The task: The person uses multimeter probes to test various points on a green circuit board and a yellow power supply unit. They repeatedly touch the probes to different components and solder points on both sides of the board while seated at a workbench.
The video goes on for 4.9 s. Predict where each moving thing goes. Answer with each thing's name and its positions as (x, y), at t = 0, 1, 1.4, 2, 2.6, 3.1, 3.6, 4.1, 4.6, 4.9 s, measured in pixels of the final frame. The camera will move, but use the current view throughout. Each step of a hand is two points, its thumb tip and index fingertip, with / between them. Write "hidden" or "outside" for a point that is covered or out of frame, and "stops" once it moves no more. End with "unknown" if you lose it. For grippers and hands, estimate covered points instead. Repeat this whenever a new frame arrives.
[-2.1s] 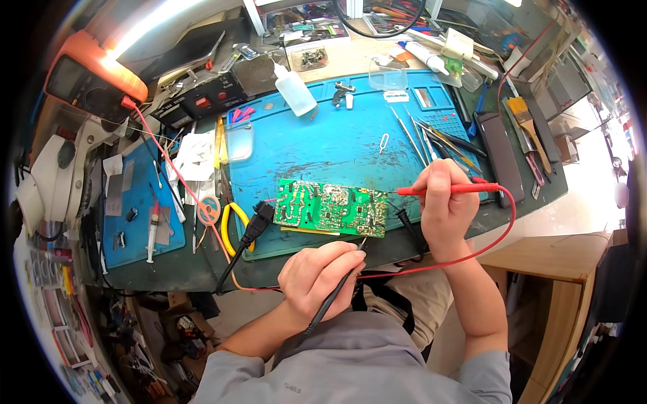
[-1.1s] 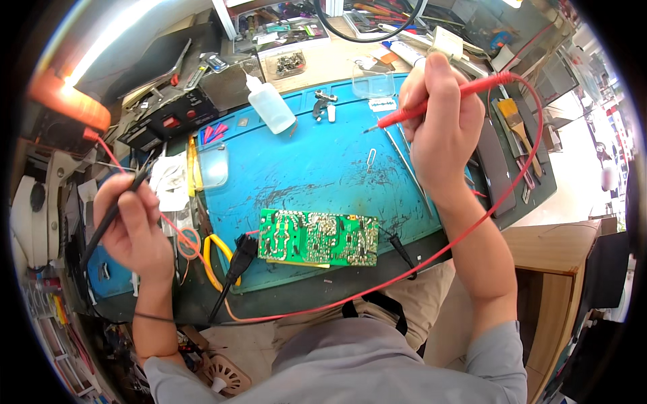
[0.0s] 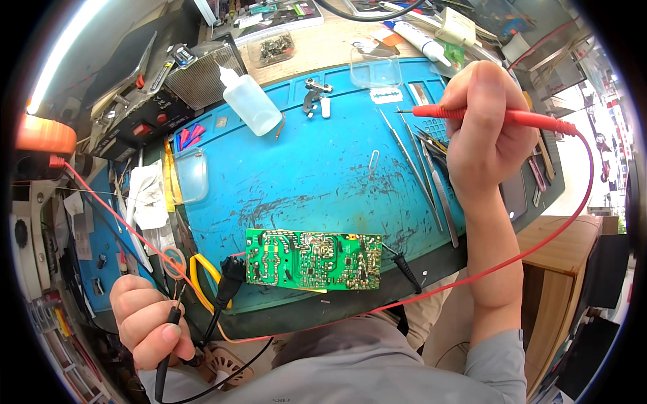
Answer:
red multimeter probe: (490, 116) (492, 107) (492, 106) (491, 105) (493, 103) (492, 103) (489, 102) stops
left hand: (194, 356)/(167, 326) (185, 344)/(169, 325) (191, 353)/(174, 323) (205, 356)/(179, 321) (208, 354)/(183, 320) (207, 352)/(181, 318) (205, 349)/(181, 315) (204, 347)/(180, 313) (196, 341)/(175, 309) (197, 344)/(176, 311)
right hand: (476, 66)/(453, 99) (488, 63)/(455, 93) (488, 59)/(456, 95) (488, 61)/(458, 95) (489, 59)/(458, 95) (488, 58)/(456, 91) (485, 58)/(455, 92) (481, 58)/(451, 93) (470, 57)/(442, 94) (471, 57)/(444, 95)

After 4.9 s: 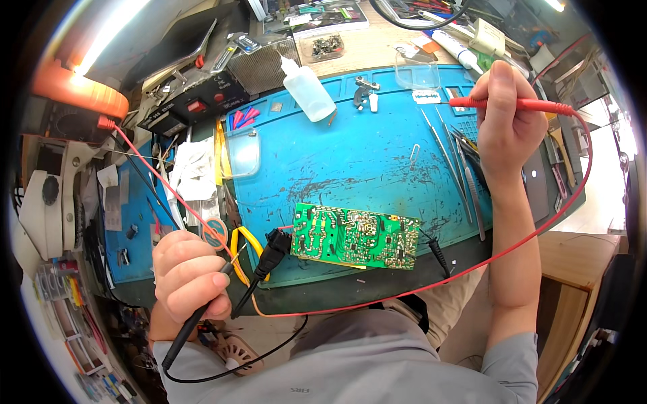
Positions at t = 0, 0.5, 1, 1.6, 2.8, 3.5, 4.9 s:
red multimeter probe: (511, 103) (510, 104) (509, 106) (507, 118) (509, 116) (507, 110) (485, 265)
black multimeter probe: (198, 311) (201, 311) (204, 310) (213, 319) (220, 315) (219, 314) (241, 270)
left hand: (233, 308)/(217, 274) (235, 309)/(217, 274) (239, 309)/(222, 276) (250, 310)/(237, 290) (246, 302)/(239, 299) (259, 316)/(246, 292) (266, 273)/(250, 249)
right hand: (499, 65)/(477, 97) (501, 63)/(477, 97) (498, 66)/(478, 100) (504, 77)/(479, 106) (507, 79)/(484, 110) (501, 72)/(478, 99) (460, 257)/(474, 242)

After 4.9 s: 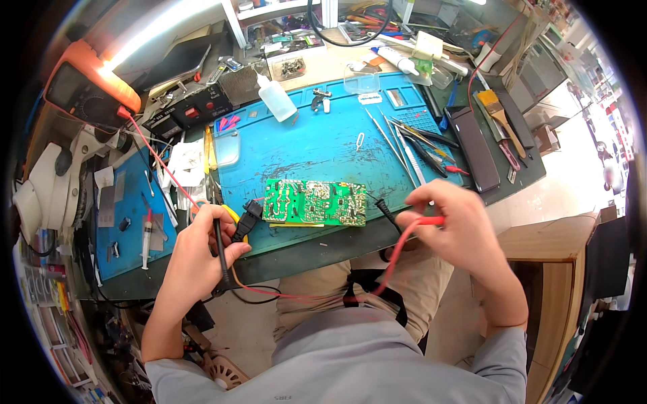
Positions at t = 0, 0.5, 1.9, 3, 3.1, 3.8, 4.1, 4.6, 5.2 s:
red multimeter probe: (433, 220) (430, 186) (427, 220) (402, 104) (401, 105) (414, 98) (416, 96) (418, 90) (424, 89)
black multimeter probe: (219, 245) (210, 219) (217, 247) (254, 307) (247, 313) (211, 299) (211, 300) (206, 298) (196, 292)
left hand: (242, 250)/(228, 226) (223, 220)/(214, 200) (223, 250)/(219, 234) (256, 326)/(273, 305) (248, 330)/(267, 309) (211, 340)/(222, 294) (211, 344)/(220, 293) (209, 344)/(217, 290) (200, 339)/(206, 284)
right hand: (406, 216)/(418, 202) (401, 191)/(403, 211) (408, 225)/(411, 219) (410, 76)/(386, 97) (411, 78)/(387, 97) (424, 72)/(399, 88) (428, 69)/(400, 85) (424, 62)/(399, 79) (425, 60)/(398, 73)

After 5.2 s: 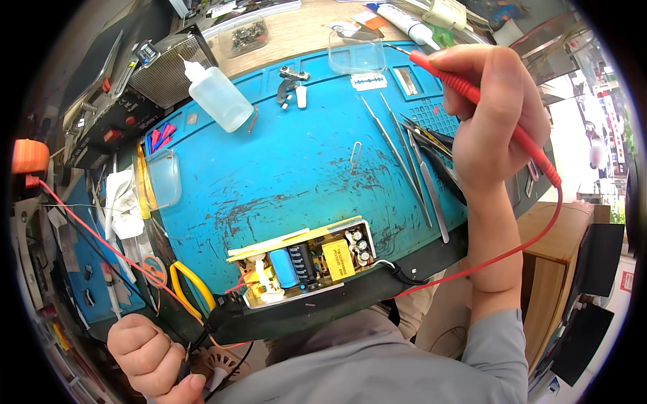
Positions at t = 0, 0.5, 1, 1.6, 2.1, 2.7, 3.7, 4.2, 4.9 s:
red multimeter probe: (488, 105) (486, 102) (484, 64) (487, 64) (485, 65) (485, 63) (432, 228) (389, 282) (371, 282)
black multimeter probe: (182, 376) (180, 371) (154, 308) (165, 312) (163, 320) (182, 344) (188, 342) (184, 347) (182, 349)
left hand: outside/(190, 375) (211, 402)/(196, 353) (194, 314)/(187, 267) (212, 309)/(204, 277) (211, 318)/(202, 288) (234, 339)/(226, 316) (234, 329)/(228, 316) (235, 332)/(227, 318) (234, 335)/(225, 319)
right hand: (507, 61)/(439, 60) (497, 51)/(437, 50) (445, 37)/(448, 4) (472, 48)/(442, 18) (473, 47)/(437, 18) (472, 47)/(438, 15) (380, 231)/(381, 219) (309, 296)/(359, 265) (304, 286)/(332, 262)

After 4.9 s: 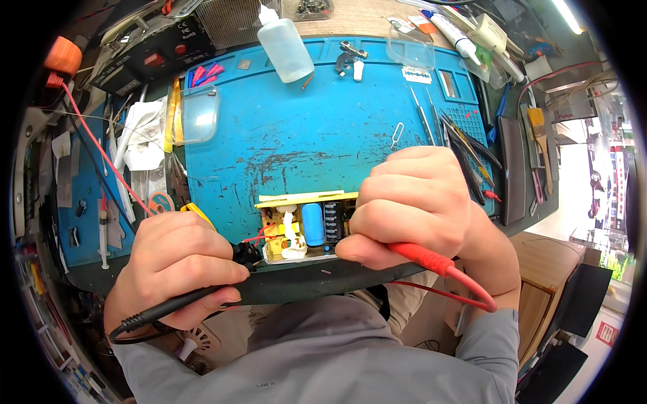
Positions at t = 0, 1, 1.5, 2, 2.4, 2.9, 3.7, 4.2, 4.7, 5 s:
red multimeter probe: (404, 248) (396, 231) (397, 233) (395, 235) (417, 193) (372, 200) (366, 205) (390, 195) (392, 194) (418, 185)
black multimeter probe: (179, 302) (211, 280) (214, 279) (210, 281) (182, 295) (177, 297) (176, 297) (197, 287) (201, 285) (184, 296)
left hand: (242, 293)/(238, 273) (250, 281)/(248, 273) (254, 281)/(255, 271) (251, 282)/(251, 272) (239, 286)/(238, 270) (237, 291)/(233, 270) (239, 291)/(237, 271) (245, 282)/(247, 269) (247, 279)/(248, 266) (241, 285)/(242, 269)
right hand: (335, 245)/(369, 224) (349, 224)/(387, 222) (352, 222)/(394, 224) (348, 219)/(392, 224) (352, 183)/(399, 195) (329, 185)/(387, 198) (330, 197)/(361, 194) (350, 184)/(386, 196) (349, 182)/(389, 195) (355, 171)/(407, 187)

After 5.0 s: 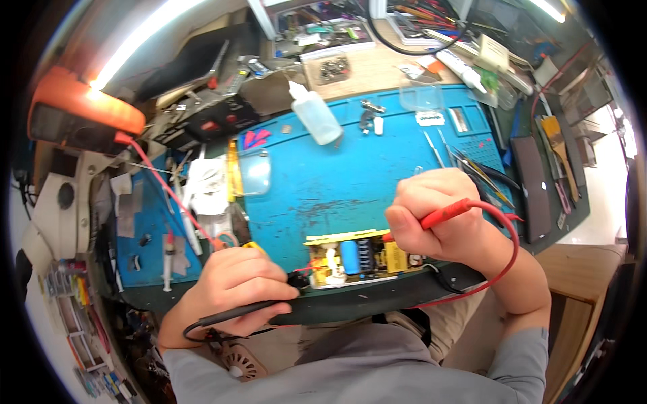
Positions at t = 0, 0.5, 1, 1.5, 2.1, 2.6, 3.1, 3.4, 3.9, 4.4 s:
red multimeter probe: (429, 220) (466, 224) (477, 207) (480, 204) (476, 201) (479, 201) (482, 189) (483, 186) (481, 184) (458, 238)
black multimeter probe: (243, 310) (237, 315) (236, 315) (238, 318) (241, 324) (242, 329) (237, 324) stops
left hand: (291, 305)/(292, 291) (287, 311)/(284, 296) (288, 314)/(282, 296) (289, 314)/(288, 296) (293, 321)/(290, 300) stops
right hand: (377, 214)/(420, 223) (408, 189)/(436, 208) (423, 174)/(446, 197) (437, 172)/(451, 194) (470, 182)/(455, 197) (450, 181)/(457, 197) (455, 164)/(455, 181) (452, 159)/(457, 173) (456, 158)/(456, 173) (405, 245)/(421, 243)

